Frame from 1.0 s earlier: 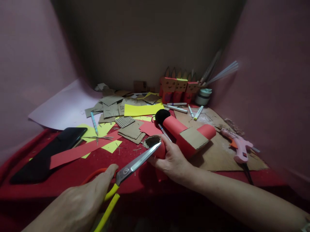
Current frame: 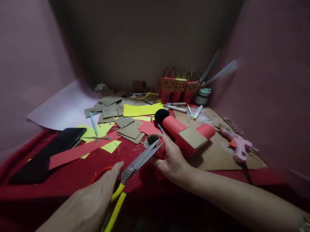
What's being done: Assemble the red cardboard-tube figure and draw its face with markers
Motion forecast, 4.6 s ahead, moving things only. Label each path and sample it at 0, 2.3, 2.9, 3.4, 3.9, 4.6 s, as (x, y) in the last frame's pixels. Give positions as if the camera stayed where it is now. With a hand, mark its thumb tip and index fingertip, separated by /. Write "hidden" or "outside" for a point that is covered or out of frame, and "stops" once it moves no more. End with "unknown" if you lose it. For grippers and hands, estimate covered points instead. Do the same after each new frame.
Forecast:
scissors with red and yellow handles: (125, 175) (130, 172) (124, 149) (120, 135) (120, 132) (120, 132)
short red cardboard tube: (156, 148) (157, 145) (157, 145) (155, 150) (154, 146) (156, 133)
right hand: (149, 154)/(149, 138) (153, 152)/(152, 135) (151, 151)/(151, 137) (145, 162)/(148, 146) (154, 147)/(146, 133) (148, 148)/(152, 121)

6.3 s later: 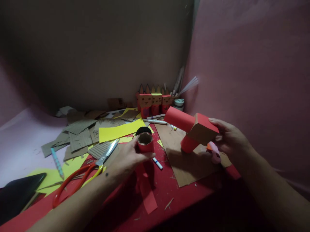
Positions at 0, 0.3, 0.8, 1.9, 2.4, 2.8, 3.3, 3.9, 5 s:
short red cardboard tube: (145, 144) (167, 138) (170, 136) (167, 136) stops
red tube figure with cardboard box: (193, 128) (195, 128) (187, 129) (184, 125) stops
left hand: (158, 154)/(152, 144) (176, 145)/(171, 137) (178, 144)/(173, 138) (174, 143)/(170, 135) (174, 137)/(170, 132) (174, 141)/(170, 133) (175, 137)/(171, 131) (175, 140)/(170, 133) (174, 140)/(170, 135)
right hand: (208, 119)/(209, 124) (211, 119)/(211, 123) (202, 120)/(201, 123) (192, 133)/(195, 109) (193, 130)/(191, 113) (191, 131)/(187, 110) (175, 131)/(168, 112) (179, 130)/(171, 110) (191, 132)/(188, 113)

